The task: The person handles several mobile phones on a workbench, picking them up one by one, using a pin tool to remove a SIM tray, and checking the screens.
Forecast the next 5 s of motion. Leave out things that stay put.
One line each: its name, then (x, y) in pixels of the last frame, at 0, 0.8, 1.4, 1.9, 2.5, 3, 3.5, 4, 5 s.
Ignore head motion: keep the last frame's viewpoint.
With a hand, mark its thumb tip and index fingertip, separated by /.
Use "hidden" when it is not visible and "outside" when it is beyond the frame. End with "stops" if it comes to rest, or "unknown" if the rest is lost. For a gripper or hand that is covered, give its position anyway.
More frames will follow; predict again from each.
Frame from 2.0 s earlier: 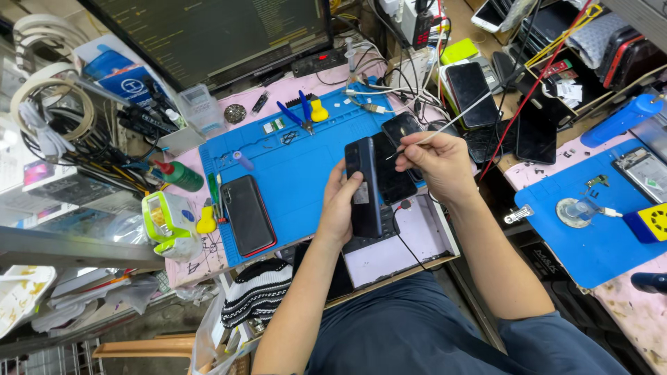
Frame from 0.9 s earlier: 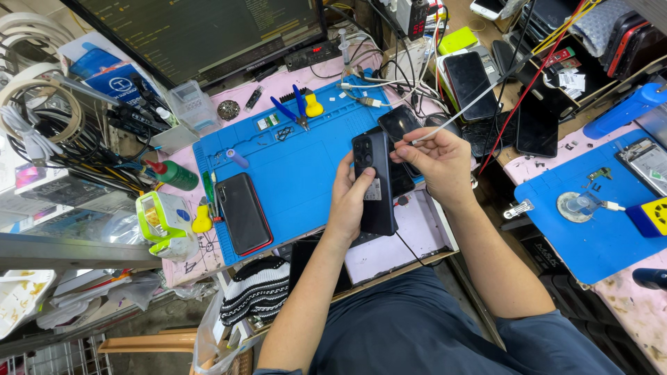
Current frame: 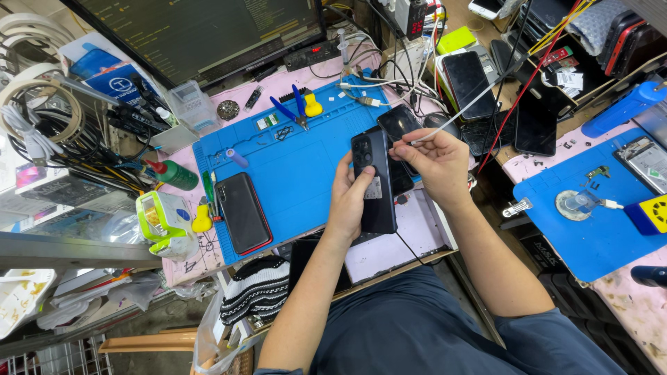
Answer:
dark blue smartphone: (373, 182) (378, 183) (325, 204) (294, 221) (286, 213) (293, 209) (291, 207) (298, 206) (307, 206)
SIM eject pin on white zip tie: (452, 118) (455, 119) (482, 130) stops
small black SIM tray: hidden hidden hidden hidden (300, 174) (309, 170) (314, 157) (305, 161) (305, 161)
left hand: (369, 169)/(363, 148) (378, 169)/(361, 144) (317, 192)/(316, 174) (292, 210)/(266, 191) (281, 202)/(258, 187) (289, 200)/(256, 184) (285, 198)/(253, 184) (287, 200)/(275, 178) (294, 208)/(286, 180)
right hand: (401, 149)/(405, 138) (400, 153)/(404, 143) (407, 186)/(400, 178) (313, 185)/(312, 180) (308, 174)/(304, 173) (316, 167)/(314, 168) (324, 150)/(322, 146) (307, 206)/(294, 191) (310, 243)/(310, 192)

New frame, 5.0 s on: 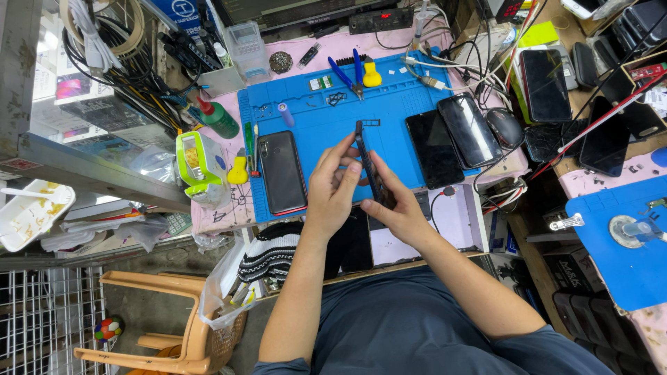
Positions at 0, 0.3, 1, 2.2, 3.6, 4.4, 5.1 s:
dark blue smartphone: (369, 167) (369, 169) (361, 162) (343, 154) (346, 153) (359, 163) (367, 173)
left hand: (359, 164)/(355, 135) (336, 159)/(349, 141) (355, 168)/(356, 161) (336, 159)/(340, 152) (333, 158)/(344, 155) (345, 164)/(354, 158) (345, 154)/(350, 163)
right hand: (361, 205)/(372, 153) (362, 210)/(369, 160) (372, 186)/(365, 165) (370, 191)/(365, 176) (367, 185)/(362, 168) (375, 140)/(375, 109) (392, 165)/(384, 145)

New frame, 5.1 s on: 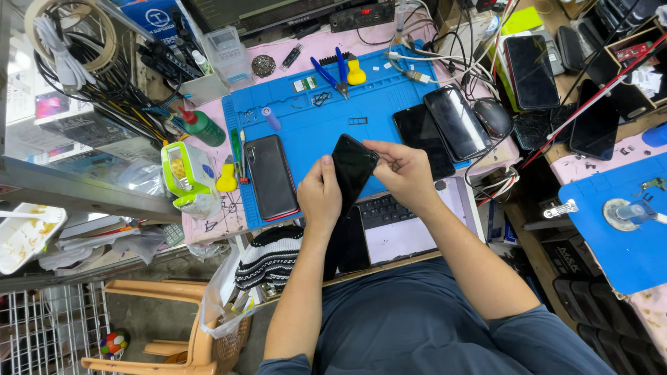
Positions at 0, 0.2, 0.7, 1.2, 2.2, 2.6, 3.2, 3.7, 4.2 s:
dark blue smartphone: (351, 173) (353, 172) (358, 187) (357, 194) (335, 155) (338, 157) (341, 161) (345, 165) (337, 164)
left hand: (327, 155)/(335, 164) (331, 154)/(337, 168) (354, 162)/(341, 180) (367, 168)/(345, 170) (311, 134)/(306, 116) (315, 134)/(310, 117) (322, 135)/(320, 116) (330, 136)/(329, 118) (316, 138)/(316, 118)
right hand: (376, 163)/(367, 143) (378, 168)/(369, 147) (383, 177)/(374, 156) (393, 176)/(378, 168) (364, 198)/(361, 171) (365, 195)/(361, 169) (359, 194)/(355, 157) (355, 148)/(358, 105) (375, 160)/(363, 150)

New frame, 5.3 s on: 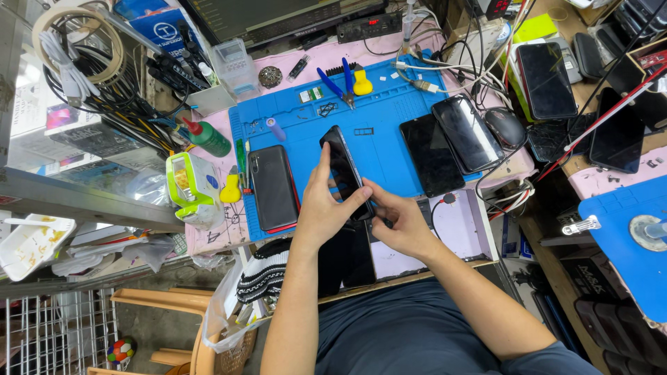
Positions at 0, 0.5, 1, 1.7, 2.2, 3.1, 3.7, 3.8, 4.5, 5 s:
dark blue smartphone: (346, 174) (352, 173) (357, 177) (360, 172) (359, 176) (358, 177) (357, 177) (357, 176) (359, 182) (357, 176)
left hand: (369, 191)/(325, 144) (375, 203)/(334, 142) (378, 208)/(341, 143) (377, 205)/(356, 141) (374, 211)/(360, 148) (364, 217)/(362, 153) (362, 213)/(363, 153) (361, 214)/(364, 152) (342, 224)/(368, 166) (367, 214)/(360, 153)
right hand: (376, 222)/(364, 180) (377, 219)/(369, 174) (382, 202)/(373, 163) (377, 143)/(370, 127) (378, 138)/(372, 133) (380, 138)/(371, 133) (375, 139)/(370, 133) (378, 139)/(370, 133) (375, 145)/(359, 133) (381, 150)/(368, 139)

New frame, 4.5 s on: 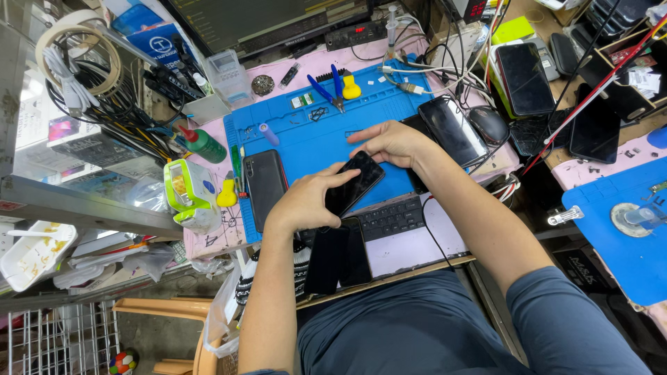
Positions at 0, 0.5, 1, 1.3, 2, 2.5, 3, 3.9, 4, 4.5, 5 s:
dark blue smartphone: (351, 185) (350, 180) (352, 179) (351, 180) (345, 170) (350, 168) (353, 170) (356, 171) (355, 171) (351, 174) (350, 177)
left hand: (336, 227)/(359, 169) (360, 216)/(352, 157) (363, 213)/(353, 159) (359, 211)/(349, 157) (353, 196)/(339, 147) (363, 189)/(342, 144) (367, 193)/(352, 143) (367, 196)/(361, 149) (365, 198)/(359, 150) (359, 201)/(354, 154) (361, 203)/(356, 155)
right hand: (366, 150)/(350, 139) (372, 154)/(359, 144) (369, 153)/(360, 145) (368, 152)/(360, 146) (365, 153)/(350, 146) (361, 175)/(352, 154) (366, 179)/(353, 157) (373, 149)/(363, 139) (371, 146)/(363, 139) stops

